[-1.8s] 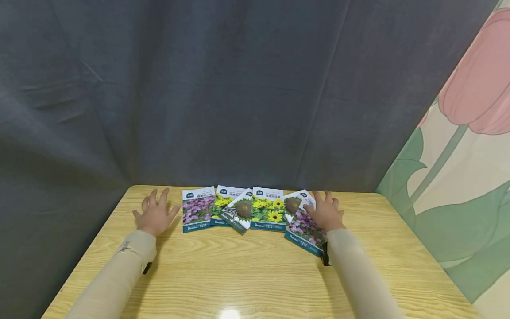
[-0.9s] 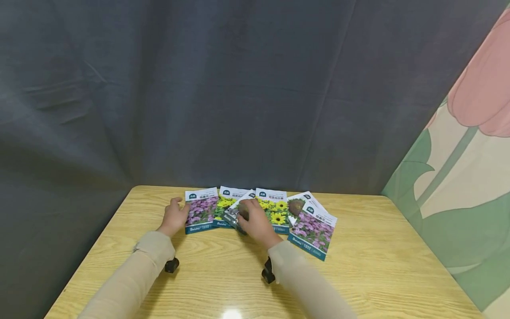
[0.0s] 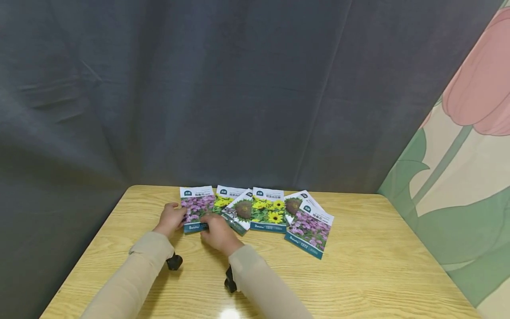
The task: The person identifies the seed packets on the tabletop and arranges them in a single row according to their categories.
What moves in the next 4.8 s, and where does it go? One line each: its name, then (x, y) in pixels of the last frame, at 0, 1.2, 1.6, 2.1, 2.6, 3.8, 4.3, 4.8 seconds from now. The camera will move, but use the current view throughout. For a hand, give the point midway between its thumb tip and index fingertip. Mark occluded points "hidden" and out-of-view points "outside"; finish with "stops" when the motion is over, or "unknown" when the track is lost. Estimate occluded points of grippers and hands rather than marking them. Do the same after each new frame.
purple flower seed packet: (198, 209) (187, 205) (185, 210) (185, 222) (176, 245) (151, 273) stops
left hand: (187, 207) (184, 204) (177, 210) (173, 223) (164, 228) (144, 234) (152, 236) (155, 237)
right hand: (207, 226) (204, 229) (211, 227) (210, 228) (202, 248) (177, 278) stops

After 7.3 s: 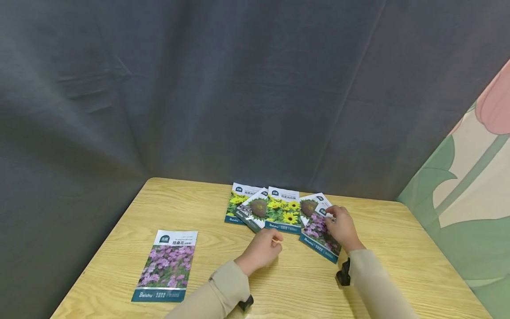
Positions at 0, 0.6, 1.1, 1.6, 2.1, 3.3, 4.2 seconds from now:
purple flower seed packet: (322, 232) (323, 232) (327, 236) (328, 237) (323, 242) (279, 247) (242, 251)
left hand: (287, 243) (308, 241) (312, 241) (314, 244) (308, 245) (259, 254) (222, 265)
right hand: (333, 214) (346, 217) (346, 219) (343, 221) (340, 221) (301, 216) (265, 244)

